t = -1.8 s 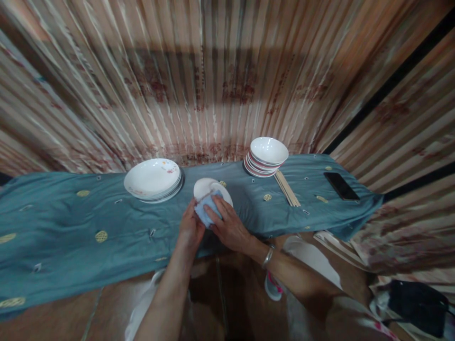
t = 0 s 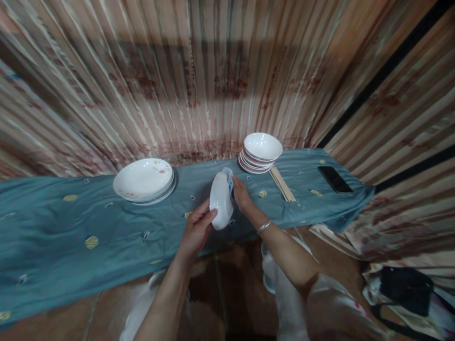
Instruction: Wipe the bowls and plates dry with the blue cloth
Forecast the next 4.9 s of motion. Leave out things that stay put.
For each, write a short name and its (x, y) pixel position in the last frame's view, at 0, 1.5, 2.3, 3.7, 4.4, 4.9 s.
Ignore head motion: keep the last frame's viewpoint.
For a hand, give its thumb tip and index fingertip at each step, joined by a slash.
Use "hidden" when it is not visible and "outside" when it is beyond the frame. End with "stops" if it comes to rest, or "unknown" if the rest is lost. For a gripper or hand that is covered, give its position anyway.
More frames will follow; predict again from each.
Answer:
plain white plate: (220, 201) (203, 199) (209, 197) (220, 197) (212, 198) (210, 197)
light blue cloth: (229, 180) (213, 220) (216, 193) (225, 184) (224, 192) (222, 208)
left hand: (221, 210)/(220, 197) (197, 200)/(193, 190) (210, 202)/(206, 192) (223, 207)/(220, 193) (210, 202)/(207, 191) (206, 199)/(202, 189)
right hand: (232, 175)/(223, 178) (214, 230)/(220, 205) (218, 199)/(217, 182) (228, 188)/(224, 174) (225, 192)/(223, 185) (222, 212)/(225, 197)

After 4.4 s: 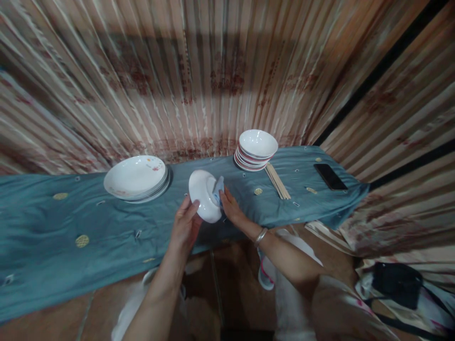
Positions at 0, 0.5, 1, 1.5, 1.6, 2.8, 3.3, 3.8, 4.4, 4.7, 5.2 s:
plain white plate: (204, 196) (202, 195) (204, 190) (216, 186) (216, 188) (223, 187) (238, 191) (251, 192) (260, 193) (259, 193) (263, 192)
light blue cloth: (218, 189) (216, 206) (207, 215) (207, 196) (210, 192) hidden (243, 221) (275, 193) (283, 186) (280, 186) (286, 185)
left hand: (202, 200)/(200, 189) (198, 197)/(195, 187) (202, 197)/(198, 187) (217, 205)/(214, 192) (219, 205)/(216, 192) (229, 210)/(226, 198) (243, 211)/(249, 202) (254, 215)/(265, 208) (258, 214)/(257, 198) (256, 212)/(258, 200) (260, 211)/(262, 204)
right hand: (219, 190)/(218, 183) (215, 210)/(220, 195) (206, 235)/(214, 206) (208, 208)/(209, 182) (211, 201)/(211, 176) unknown

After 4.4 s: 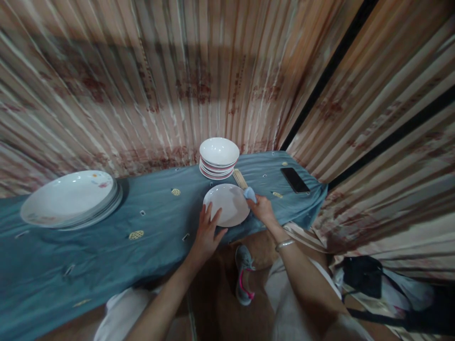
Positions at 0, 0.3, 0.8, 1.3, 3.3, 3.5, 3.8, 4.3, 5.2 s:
white floral plate: (68, 198) (68, 198) (68, 198) (68, 198) (67, 202) (68, 203) (65, 205) (83, 211) (151, 245)
light blue cloth: (250, 195) (247, 194) (253, 193) (252, 193) (129, 199) (128, 200) (134, 206) (148, 222) (163, 241)
left hand: (223, 227)/(222, 210) (221, 226)/(222, 212) (225, 224)/(228, 217) (227, 228)/(231, 223) (70, 224)/(43, 225) unknown
right hand: (249, 200)/(248, 205) (247, 199)/(247, 202) (252, 197)/(253, 200) (253, 198)/(254, 200) (110, 189)/(124, 190) (117, 192)/(121, 188) (110, 192)/(116, 185) (137, 206)/(142, 207) (160, 249)/(160, 248)

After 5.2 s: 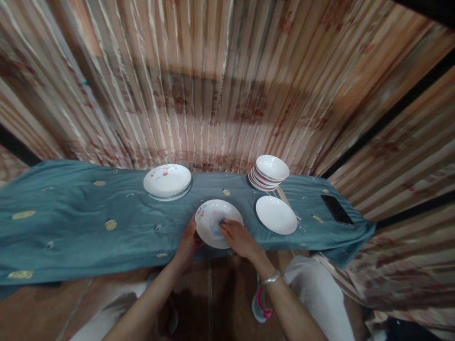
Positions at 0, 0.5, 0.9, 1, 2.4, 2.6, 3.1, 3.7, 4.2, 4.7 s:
light blue cloth: (220, 225) (202, 217) (225, 213) (227, 213) (215, 214) (225, 213) (228, 229) (202, 220) (211, 212) (230, 223)
right hand: (220, 230)/(216, 231) (204, 219)/(198, 218) (226, 215)/(224, 218) (229, 218)/(226, 221) (218, 207)/(213, 204) (228, 211)/(222, 211) (233, 233)/(225, 229) (205, 223)/(200, 218) (216, 211)/(211, 208) (234, 226)/(228, 223)

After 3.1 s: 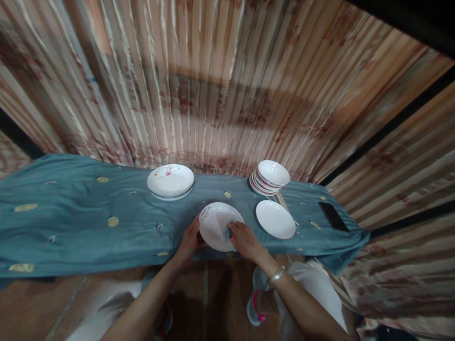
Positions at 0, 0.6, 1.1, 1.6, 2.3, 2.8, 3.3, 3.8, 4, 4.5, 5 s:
light blue cloth: (229, 231) (204, 221) (213, 213) (230, 225) (204, 233) (208, 213) (235, 218) (218, 211) (208, 213) (207, 241) (235, 234)
right hand: (234, 235)/(226, 231) (207, 224)/(202, 218) (217, 213)/(213, 209) (234, 228)/(229, 225) (209, 238)/(200, 229) (213, 209)/(208, 206) (238, 216)/(234, 214) (222, 210)/(218, 204) (211, 213)/(209, 204) (211, 245)/(201, 240) (237, 231)/(231, 235)

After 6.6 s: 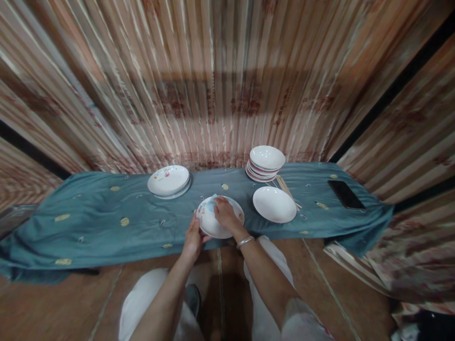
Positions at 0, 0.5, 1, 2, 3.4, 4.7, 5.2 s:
light blue cloth: (211, 207) (201, 219) (211, 234) (231, 205) (214, 233) (209, 217) (226, 224)
right hand: (216, 206)/(211, 201) (203, 221)/(193, 220) (216, 240)/(208, 237) (231, 208)/(227, 208) (218, 238)/(212, 238) (212, 224)/(204, 224) (227, 233)/(223, 235)

